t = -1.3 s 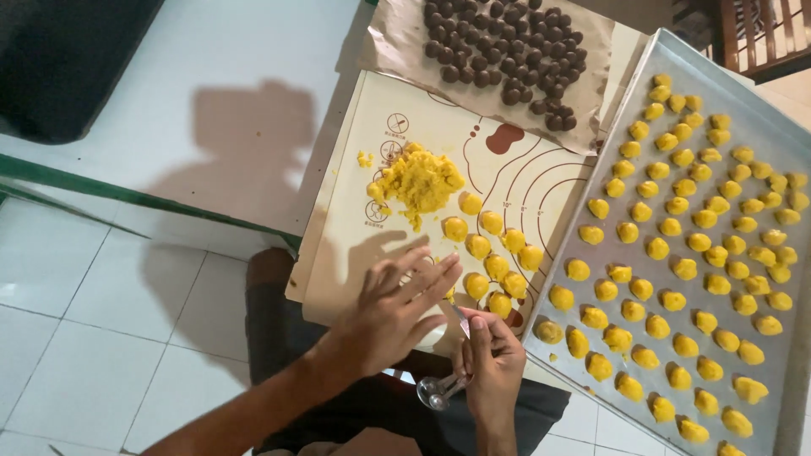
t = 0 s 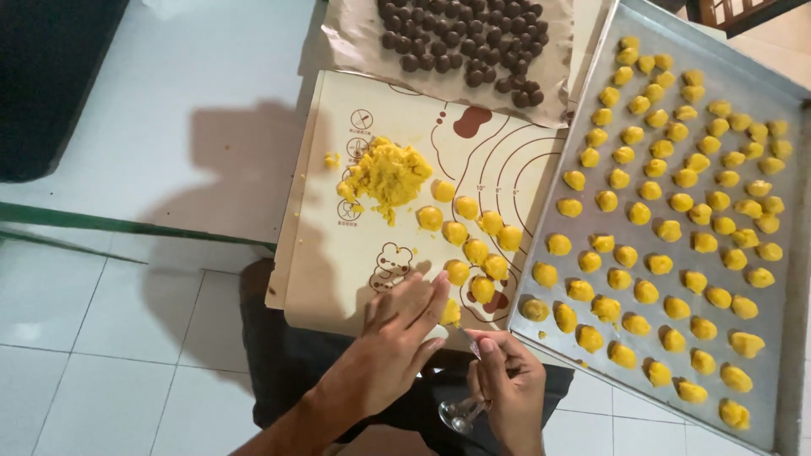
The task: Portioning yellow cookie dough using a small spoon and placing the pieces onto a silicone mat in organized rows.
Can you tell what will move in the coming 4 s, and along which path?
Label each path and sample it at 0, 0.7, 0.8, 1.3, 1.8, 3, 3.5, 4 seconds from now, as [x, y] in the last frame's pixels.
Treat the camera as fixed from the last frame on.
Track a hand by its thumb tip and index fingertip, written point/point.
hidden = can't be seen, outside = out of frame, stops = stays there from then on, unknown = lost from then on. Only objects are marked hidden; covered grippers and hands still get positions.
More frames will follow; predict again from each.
metal measuring spoon set: [471, 377] [480, 378] [480, 376] [476, 370] [467, 360] [467, 376] [475, 379] [483, 363]
small yellow dough piece: [449, 312] [451, 318] [451, 319] [451, 302] [442, 293] [436, 313] [443, 312] [455, 296]
left hand: [444, 341]/[450, 283] [473, 332]/[484, 306] [477, 334]/[484, 305] [467, 273]/[464, 295] [428, 272]/[423, 234] [456, 324]/[450, 314] [453, 325]/[459, 304] [452, 315]/[471, 284]
right hand: [485, 337]/[464, 339] [488, 341]/[470, 342] [486, 343]/[470, 344] [487, 331]/[465, 329] [480, 320]/[459, 317] [477, 344]/[457, 340] [486, 337]/[464, 338] [495, 323]/[474, 322]

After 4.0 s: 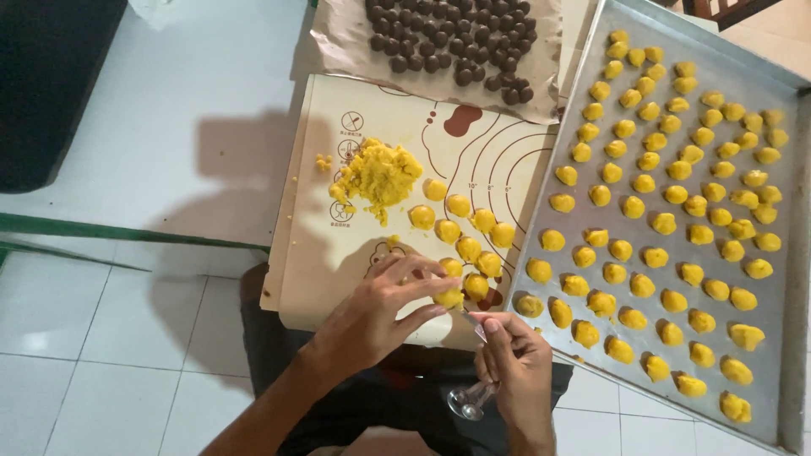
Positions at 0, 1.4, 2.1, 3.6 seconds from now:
metal measuring spoon set: [478, 360] [488, 361] [479, 373] [486, 379]
small yellow dough piece: [447, 294] [459, 296] [438, 318] [432, 245]
left hand: [443, 312]/[461, 281] [450, 328]/[443, 262] [443, 335]/[455, 306] [430, 259]/[441, 238]
right hand: [489, 319]/[468, 319] [503, 324]/[481, 319] [480, 338]/[460, 341] [497, 329]/[474, 332]

